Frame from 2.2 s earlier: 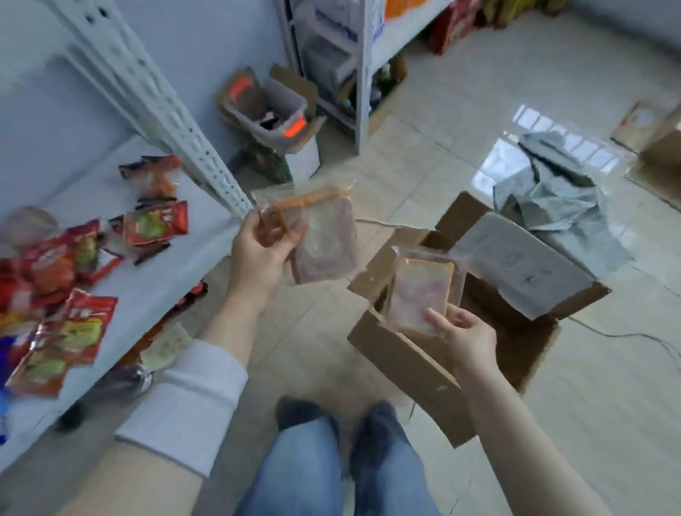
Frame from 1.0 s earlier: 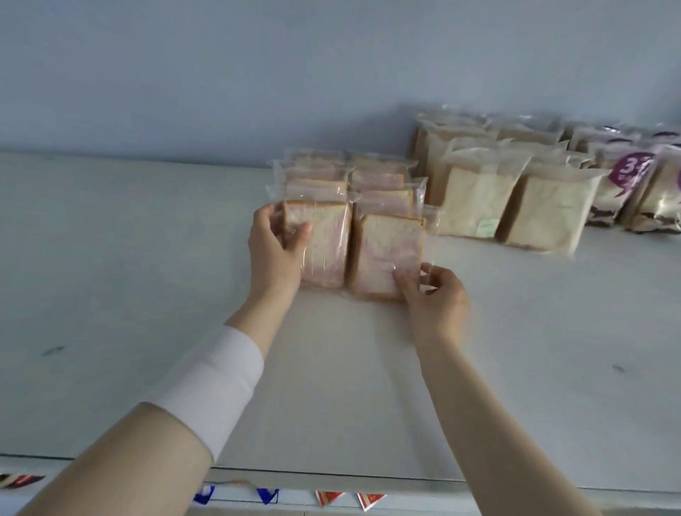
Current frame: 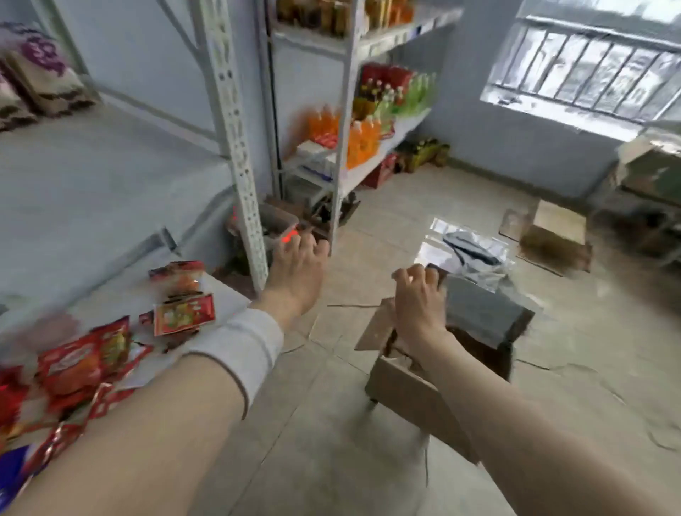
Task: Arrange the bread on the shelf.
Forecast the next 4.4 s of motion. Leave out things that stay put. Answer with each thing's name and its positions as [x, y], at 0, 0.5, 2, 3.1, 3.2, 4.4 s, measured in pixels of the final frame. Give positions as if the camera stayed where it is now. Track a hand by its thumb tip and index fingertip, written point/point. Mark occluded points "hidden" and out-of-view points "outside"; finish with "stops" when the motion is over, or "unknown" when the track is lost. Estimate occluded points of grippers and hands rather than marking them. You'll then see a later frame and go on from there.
purple swirl bread in clear wrapper: hidden hidden [417, 324] outside outside outside
purple swirl bread in clear wrapper: hidden hidden [472, 372] outside outside outside
left hand: [317, 259]/[319, 245] [443, 316]/[447, 302] [424, 312]/[413, 305] outside outside outside
right hand: [392, 299]/[395, 270] [494, 348]/[494, 333] [475, 373]/[479, 382] outside outside outside

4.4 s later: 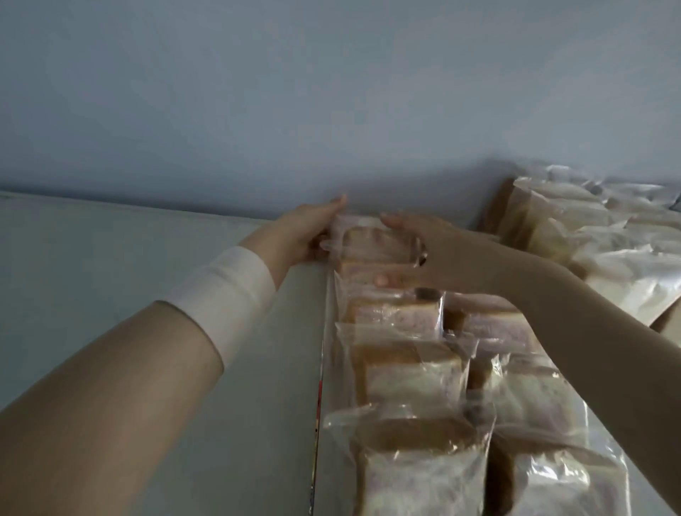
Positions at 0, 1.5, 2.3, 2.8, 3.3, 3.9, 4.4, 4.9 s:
purple swirl bread in clear wrapper: [408, 375] [408, 375] [408, 375] [408, 375] [399, 384] [384, 284] [403, 251] [403, 251]
purple swirl bread in clear wrapper: [415, 468] [415, 468] [415, 468] [415, 468] [415, 468] [415, 468] [395, 333] [398, 323]
purple swirl bread in clear wrapper: [394, 316] [394, 316] [394, 316] [373, 260] [379, 267] [377, 212] stops
purple swirl bread in clear wrapper: [372, 279] [371, 249] [378, 227] [381, 196] stops
purple swirl bread in clear wrapper: [377, 243] [365, 182] [367, 172] stops
left hand: [346, 197]/[343, 218] [365, 259]/[328, 213] [351, 294]/[336, 276] [365, 213]/[356, 205] [372, 221]/[355, 211] [384, 386]/[325, 312] [387, 332]/[375, 266] [398, 321]/[387, 256]
right hand: [368, 284]/[372, 214] [385, 197]/[381, 168] [365, 197]/[377, 168] [376, 183]/[383, 163] [391, 380]/[385, 330] [381, 264]/[401, 226] [402, 232]/[405, 196] outside/[661, 398]

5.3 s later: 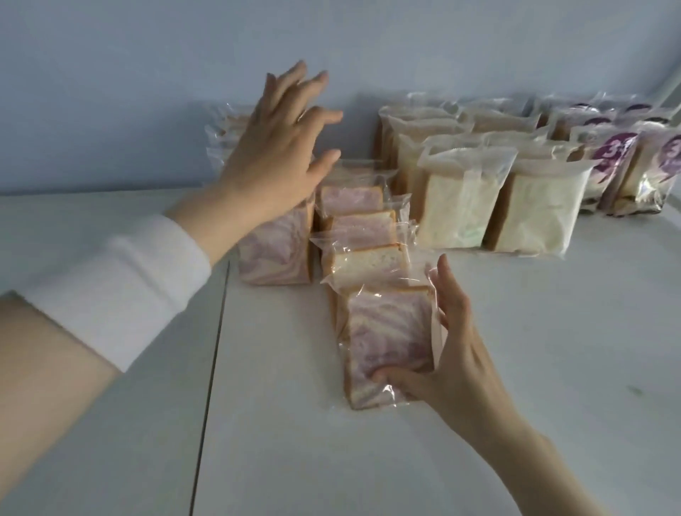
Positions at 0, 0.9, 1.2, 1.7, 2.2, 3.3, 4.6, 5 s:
purple swirl bread in clear wrapper: [369, 268] [369, 268] [369, 268] [358, 216] [347, 172] [357, 169] stops
purple swirl bread in clear wrapper: [277, 243] [277, 243] [277, 243] [277, 243] [277, 243] [271, 225] [273, 226] [281, 223]
purple swirl bread in clear wrapper: [389, 343] [375, 319] [374, 320] [369, 282] [358, 228] [363, 223] [364, 218] [363, 216]
purple swirl bread in clear wrapper: [362, 228] [362, 228] [362, 228] [355, 196] [348, 152] stops
purple swirl bread in clear wrapper: [351, 172] [345, 175] [344, 174] [345, 151] [343, 118] stops
left hand: [336, 151]/[330, 118] [381, 153]/[348, 172] [392, 149]/[352, 168] [365, 166]/[361, 141] [363, 99]/[365, 72] [286, 216]/[236, 187] [268, 209]/[201, 179] [276, 197]/[218, 175]
right hand: [367, 385]/[430, 261] [349, 345]/[390, 232] [349, 343]/[384, 234] [348, 310]/[394, 201] [338, 247]/[388, 173] [334, 230]/[402, 184] [351, 237]/[408, 193] [349, 221]/[404, 184]

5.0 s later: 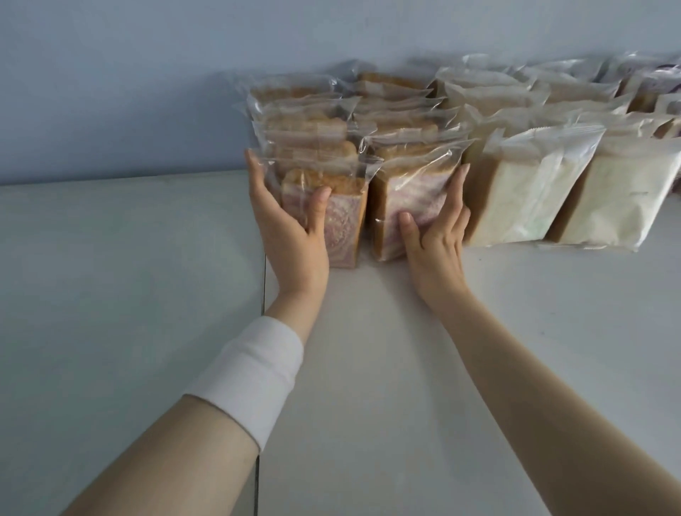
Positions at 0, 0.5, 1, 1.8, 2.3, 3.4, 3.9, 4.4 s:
white bread pack in clear wrapper: [617, 197] [617, 197] [600, 190] [584, 179] [583, 182] [597, 185] stops
purple-label 3+2 bread pack: outside outside outside outside outside [639, 148] [636, 147] [679, 140]
left hand: [320, 186]/[253, 160] [314, 187]/[219, 177] [524, 217]/[513, 135] [557, 139]/[515, 115] [551, 141]/[519, 109] [657, 161]/outside [642, 154]/[677, 65] [645, 152]/outside
right hand: [398, 210]/[462, 167] [515, 237]/[556, 182] [571, 230]/[640, 154] [565, 195]/[603, 150] [573, 196]/[612, 147] outside [677, 164]/outside [676, 179]/outside

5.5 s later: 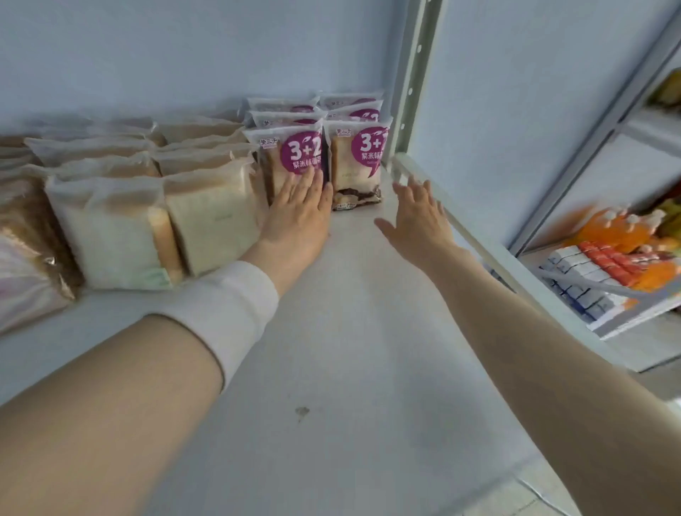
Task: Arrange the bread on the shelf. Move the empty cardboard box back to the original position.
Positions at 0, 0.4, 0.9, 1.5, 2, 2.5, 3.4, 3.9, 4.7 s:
left hand: [324, 222]/[325, 174] [386, 370]/[376, 325] outside outside outside outside outside unknown
right hand: [377, 214]/[399, 174] [471, 411]/[503, 354] outside outside outside outside outside outside unknown

